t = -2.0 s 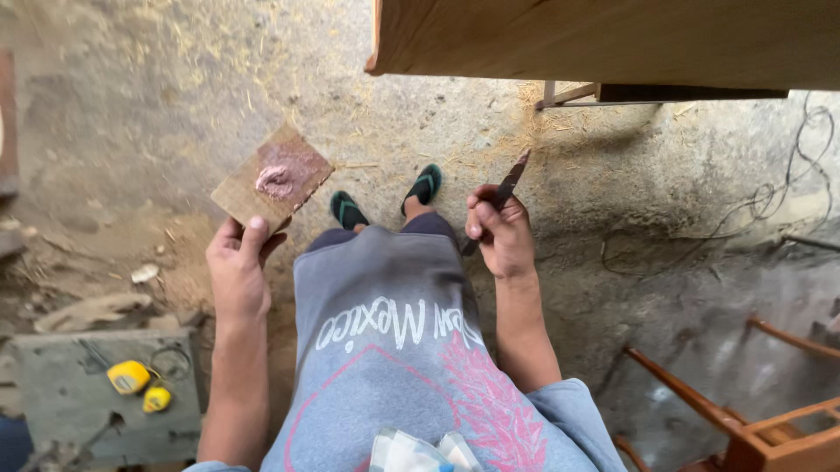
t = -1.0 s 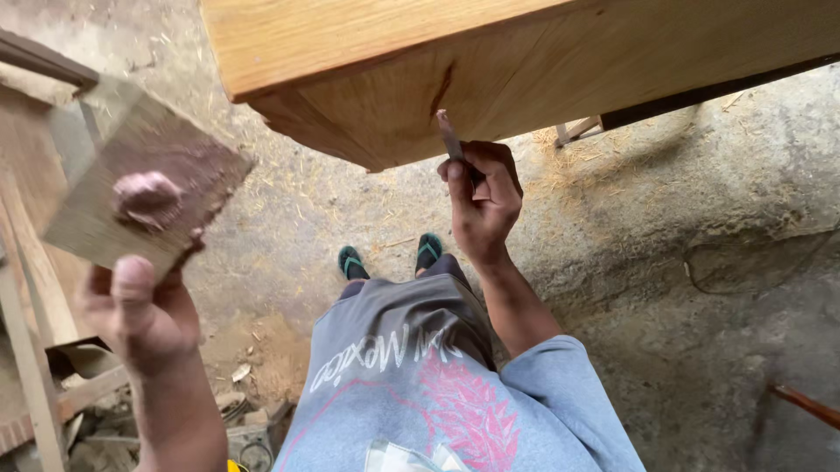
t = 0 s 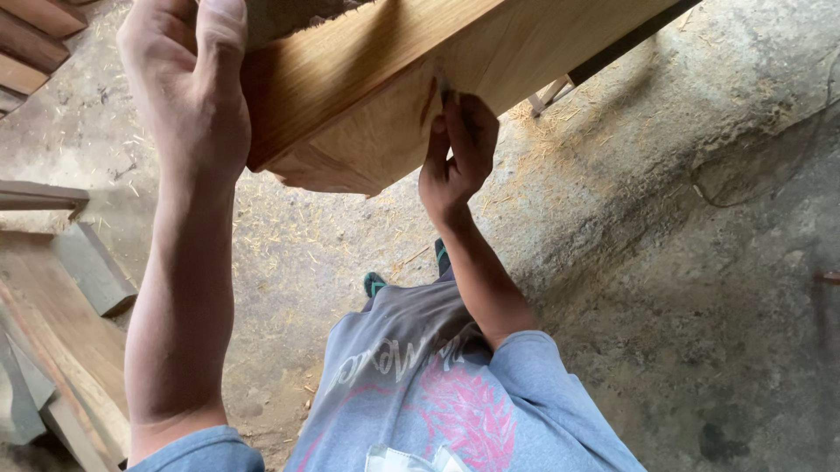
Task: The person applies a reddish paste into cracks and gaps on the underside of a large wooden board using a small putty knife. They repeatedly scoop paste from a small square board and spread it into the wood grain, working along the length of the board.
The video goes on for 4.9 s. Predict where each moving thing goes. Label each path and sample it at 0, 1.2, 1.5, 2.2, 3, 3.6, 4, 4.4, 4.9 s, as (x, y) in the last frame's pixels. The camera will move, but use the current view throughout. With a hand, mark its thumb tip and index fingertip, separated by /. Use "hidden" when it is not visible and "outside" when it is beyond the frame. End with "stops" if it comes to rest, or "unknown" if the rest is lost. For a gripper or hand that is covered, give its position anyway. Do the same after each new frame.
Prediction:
small square board with reddish paste: (289, 14) (283, 26) (277, 27) (281, 29) (278, 33) (286, 38) (277, 40) (278, 42) hidden
small putty knife: (444, 92) (428, 97) (432, 100) (416, 104) (419, 109) (417, 116) (441, 96) (435, 105) (431, 137)
left hand: outside/(241, 38) (216, 3)/(231, 48) (212, 13)/(230, 39) (215, 3)/(231, 48) (218, 6)/(238, 44) (223, 7)/(240, 55) (219, 20)/(239, 51) (219, 12)/(231, 62) (237, 24)/(247, 82)
right hand: (440, 118)/(447, 97) (421, 130)/(424, 107) (435, 128)/(433, 110) (413, 132)/(418, 111) (433, 127)/(431, 109) (430, 131)/(428, 114) (443, 123)/(438, 108) (434, 134)/(433, 114) (432, 158)/(434, 143)

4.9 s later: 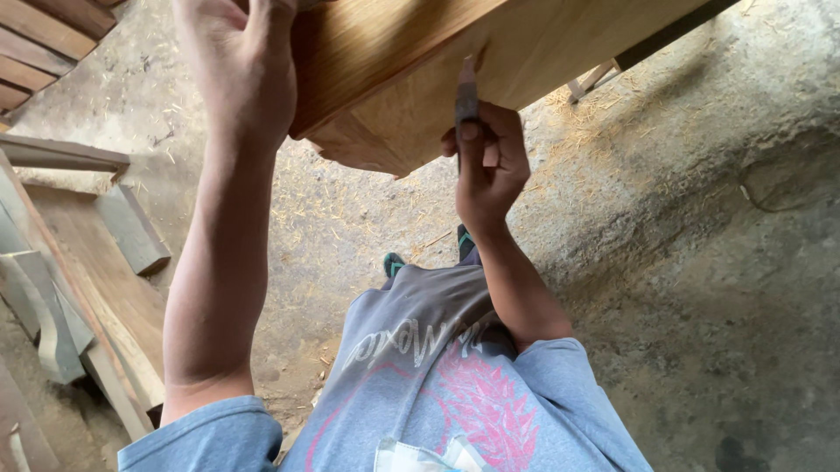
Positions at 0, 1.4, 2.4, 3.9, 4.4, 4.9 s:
small putty knife: (466, 105) (473, 55) (466, 108) (438, 135) (432, 103) (421, 83)
left hand: outside/(282, 35) outside/(334, 28) outside/(321, 50) outside outside outside
right hand: (465, 128)/(468, 112) (474, 102)/(481, 74) (467, 133)/(475, 119) (440, 148)/(447, 140) (428, 127)/(435, 112) (406, 115)/(419, 95)

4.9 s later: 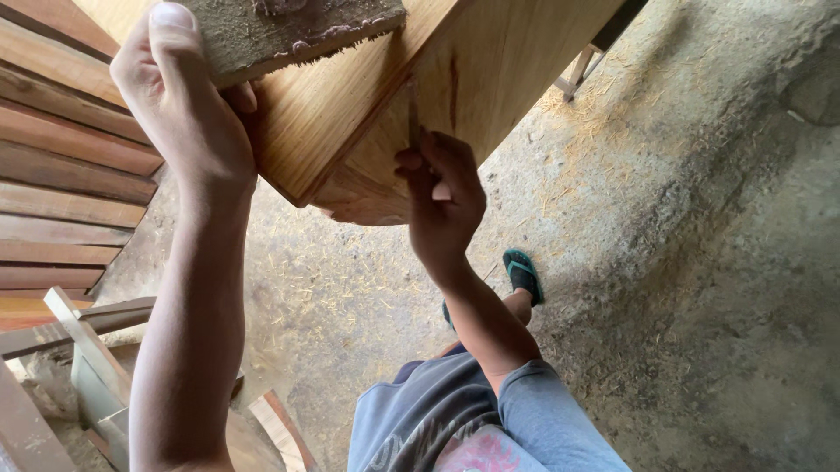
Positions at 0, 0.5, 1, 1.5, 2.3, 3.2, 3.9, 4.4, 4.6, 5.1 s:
small putty knife: (413, 125) (411, 133) (419, 123) (414, 126) (425, 132) (436, 114) (435, 116) (448, 92) (429, 102) (405, 130)
left hand: (163, 15)/(228, 65) (161, 14)/(227, 67) (164, 15)/(230, 70) (167, 19)/(226, 76) (163, 12)/(222, 83) (165, 13)/(216, 80) (162, 16)/(220, 81) (159, 12)/(216, 81) (162, 13)/(220, 79) (162, 15)/(216, 91)
right hand: (410, 160)/(416, 136) (410, 169)/(413, 143) (423, 158)/(425, 137) (412, 159)/(414, 134) (425, 157)/(423, 146) (433, 146)/(434, 122) (434, 141)/(434, 119) (448, 125)/(451, 100) (432, 129)/(433, 105) (408, 158)/(409, 133)

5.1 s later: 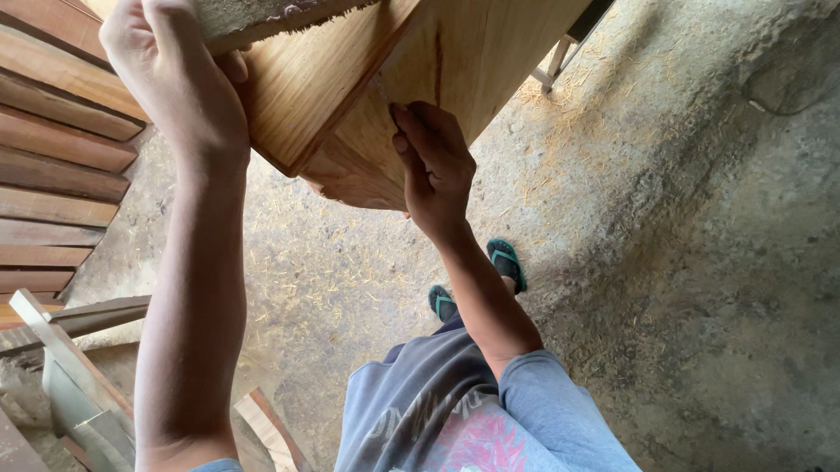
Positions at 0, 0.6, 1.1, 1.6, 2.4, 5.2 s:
small putty knife: (391, 105) (424, 76) (414, 90) (392, 116) (449, 42) (391, 121)
right hand: (395, 134)/(396, 108) (442, 98)/(432, 77) (436, 108)/(425, 85) (416, 124)/(407, 107) (456, 74)/(453, 50) (413, 122)/(417, 101)

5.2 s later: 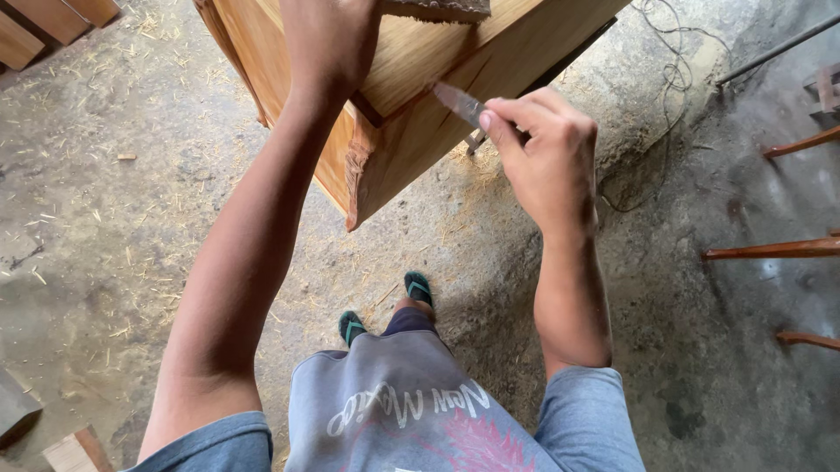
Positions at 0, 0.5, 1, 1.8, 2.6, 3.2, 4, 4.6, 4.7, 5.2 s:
small square board with reddish paste: hidden hidden (425, 8) (407, 9) (374, 5) (363, 6) hidden hidden hidden hidden
small putty knife: (470, 109) (459, 105) (460, 107) (455, 134) (428, 121) (435, 117) (439, 121) (401, 129) (414, 134) (423, 121)
right hand: (489, 114)/(496, 100) (485, 109)/(491, 104) (473, 121)/(477, 115) (451, 154)/(455, 146) (414, 147)/(424, 130) (430, 145)/(439, 124) (433, 146)/(441, 128) (395, 158)/(403, 141) (407, 158)/(414, 141) (420, 148)/(429, 132)

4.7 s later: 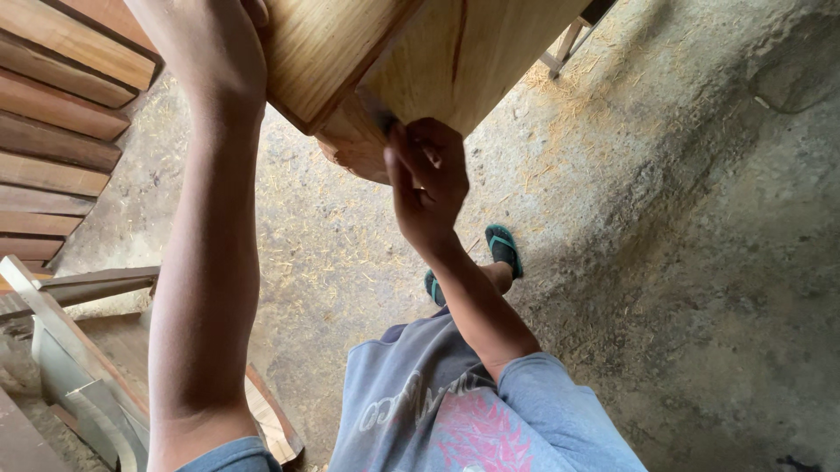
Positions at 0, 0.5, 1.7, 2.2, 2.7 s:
small putty knife: (385, 118) (388, 102) (424, 76) (393, 101) (401, 111)
right hand: (385, 147)/(384, 128) (395, 134)/(394, 115) (425, 113)/(429, 87) (399, 131)/(399, 106) (412, 127)/(408, 109)

